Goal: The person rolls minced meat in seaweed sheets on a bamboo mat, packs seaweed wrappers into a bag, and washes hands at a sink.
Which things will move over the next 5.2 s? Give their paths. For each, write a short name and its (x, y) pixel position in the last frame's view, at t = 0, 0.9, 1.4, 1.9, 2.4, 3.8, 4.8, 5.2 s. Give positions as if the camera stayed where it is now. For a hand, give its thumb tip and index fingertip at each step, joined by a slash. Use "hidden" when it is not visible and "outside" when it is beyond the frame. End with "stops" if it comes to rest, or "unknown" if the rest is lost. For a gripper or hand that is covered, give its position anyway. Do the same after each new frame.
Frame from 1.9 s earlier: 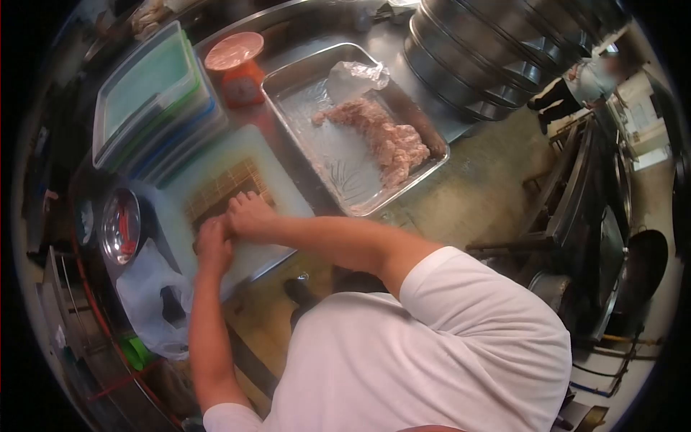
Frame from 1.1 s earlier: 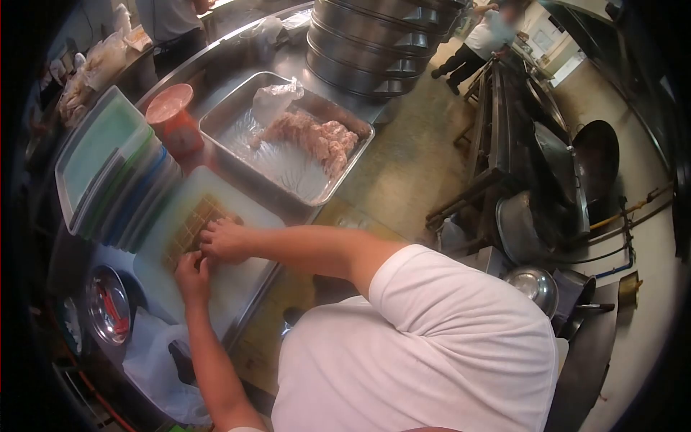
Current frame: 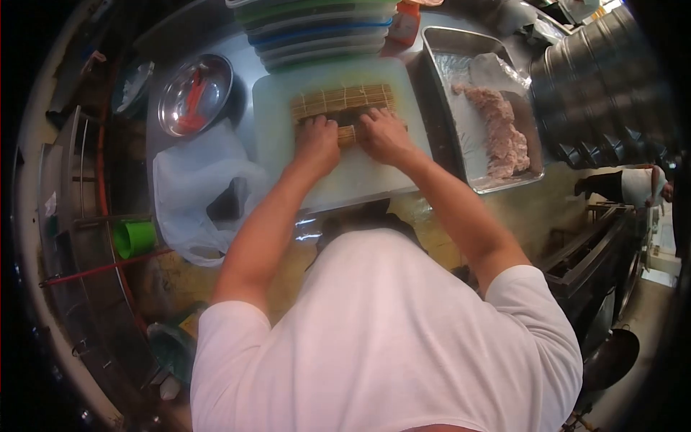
bamboo rolling mat: (344, 111) (344, 110) (344, 114) (344, 119) (344, 119) (345, 129) (348, 155) (348, 155)
seaweed meat roll: (347, 117) (346, 118) (347, 120) (345, 125) (344, 127) (347, 133) (337, 139) (350, 135)
left hand: (330, 148)/(331, 130) (337, 148)/(339, 128) (329, 152)/(332, 135) (331, 151)/(330, 133) (325, 157)/(327, 141) (312, 161)/(304, 147) (329, 153)/(324, 134) (319, 147)/(309, 127)
right hand: (363, 142)/(362, 122) (359, 135)/(361, 120) (368, 148)/(368, 128) (367, 150)/(365, 129) (372, 153)/(372, 131) (383, 132)/(397, 128) (348, 149)/(345, 131) (476, 85)/(479, 78)

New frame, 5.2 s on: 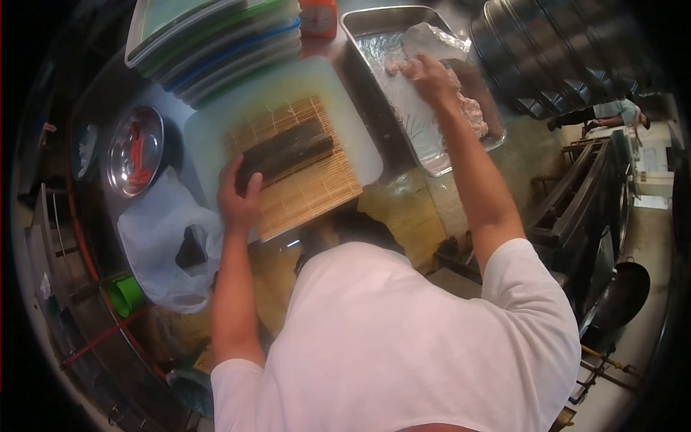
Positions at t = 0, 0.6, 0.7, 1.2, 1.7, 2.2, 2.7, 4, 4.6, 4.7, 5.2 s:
seaweed meat roll: (285, 154) (287, 151) (287, 149) (285, 153) (277, 159) (266, 172) (262, 173) (276, 160) (280, 152) stops
small lump of minced meat: hidden (389, 80) (380, 79) (403, 107) (291, 111) (242, 150) hidden (378, 89) (423, 114) stops
left hand: (257, 176)/(243, 158) (261, 175)/(247, 161) (261, 175)/(247, 159) (259, 177)/(246, 163) (259, 188)/(238, 171) (261, 187)/(237, 173) (261, 188)/(237, 174) (259, 189)/(237, 174) (281, 176)/(263, 144) (274, 171)/(259, 137) (273, 177)/(260, 142)
right hand: (409, 62)/(412, 54) (386, 74)/(391, 62) (378, 73)/(379, 60) (398, 101)/(399, 90) (272, 104)/(270, 103) (232, 157)/(227, 151) (258, 163)/(248, 164) (371, 92)/(360, 78) (291, 172)/(290, 131) (286, 163)/(289, 121) (286, 170)/(287, 128)

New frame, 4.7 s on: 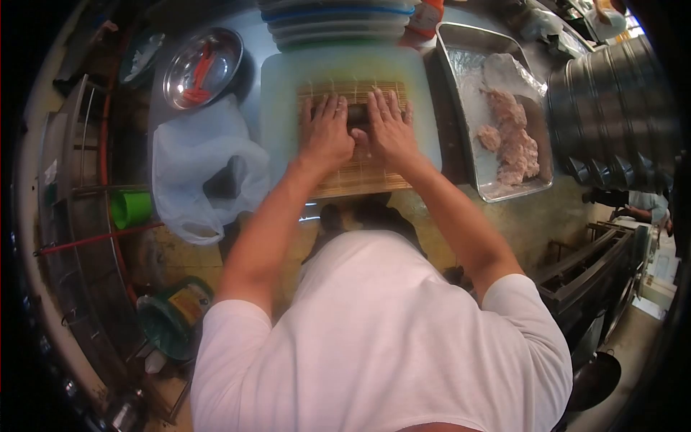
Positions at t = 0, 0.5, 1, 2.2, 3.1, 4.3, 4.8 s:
seaweed meat roll: (357, 113) (355, 115) (350, 100) (337, 113) (354, 124) (369, 129) (361, 136)
left hand: (343, 134)/(341, 98) (339, 140)/(340, 102) (327, 117)/(333, 86) (365, 126)/(358, 127) (377, 138)/(368, 137) (390, 140)/(386, 127) (378, 147)/(373, 129)
right hand: (357, 132)/(374, 95) (355, 138)/(370, 100) (359, 117)/(369, 81) (496, 137)/(499, 130) (509, 130)/(508, 131) (394, 120)/(391, 101) (381, 130)/(386, 120)

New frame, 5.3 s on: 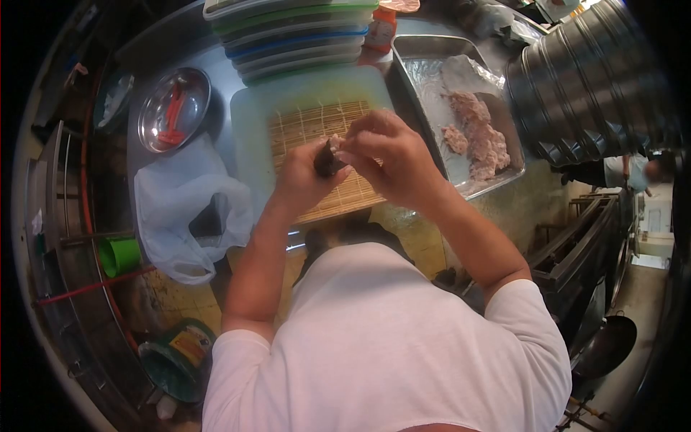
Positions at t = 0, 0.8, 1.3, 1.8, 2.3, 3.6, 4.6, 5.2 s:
seaweed meat roll: (329, 159) (326, 168) (321, 168) (334, 167) (316, 174) (318, 172) (341, 164) (325, 184)
left hand: (348, 169)/(346, 150) (353, 184)/(344, 177) (330, 155)/(338, 144) (356, 158)/(358, 147) (352, 174)/(344, 165) (344, 178)/(332, 179) (360, 170)/(348, 168) (348, 187)/(337, 171)
right hand: (351, 155)/(341, 138) (343, 179)/(326, 141) (339, 194)/(334, 139) (357, 207)/(357, 141) (365, 160)/(353, 150) (454, 138)/(461, 134) (420, 107)/(409, 107) (325, 178)/(334, 166)

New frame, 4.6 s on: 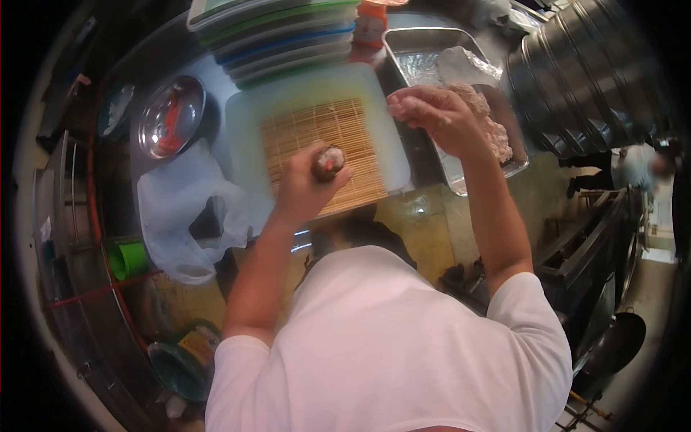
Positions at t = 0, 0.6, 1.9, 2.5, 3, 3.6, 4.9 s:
seaweed meat roll: (327, 164) (311, 182) (267, 209) (275, 185) (313, 152) (323, 156) outside
left hand: (346, 169)/(335, 167) (332, 187)/(321, 171) (288, 227)/(285, 217) (293, 171)/(289, 169) (305, 173)/(305, 170) (310, 170)/(311, 139) (229, 3)/outside
right hand: (405, 101)/(395, 102) (301, 180)/(312, 167) (255, 250)/(229, 211) (288, 200)/(279, 139) (338, 155)/(324, 134) (332, 160)/(324, 134) outside

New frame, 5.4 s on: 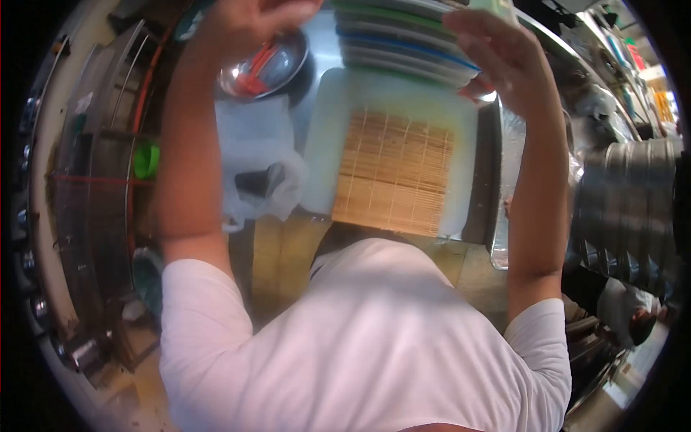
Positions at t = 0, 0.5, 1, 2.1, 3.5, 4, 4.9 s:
white plastic bag: (259, 160) (239, 159) (226, 162) (225, 160) (222, 165) (219, 173) (227, 167)
packet of seaweed sheets: (254, 181) (259, 175) (259, 172) (253, 174) (244, 185) (233, 173) (251, 177)
left hand: (304, 14)/(310, 2) (252, 182)/(243, 159) (245, 166)/(241, 151) (247, 165)/(250, 158) (241, 183)/(240, 175) (214, 176)/(216, 167) (219, 186)/(223, 177)
right hand: (458, 42)/(448, 22) (316, 217)/(304, 202) (270, 163)/(271, 158) (255, 161)/(259, 160) (245, 170)/(243, 170) (235, 152)/(242, 148) (269, 159)/(276, 146)

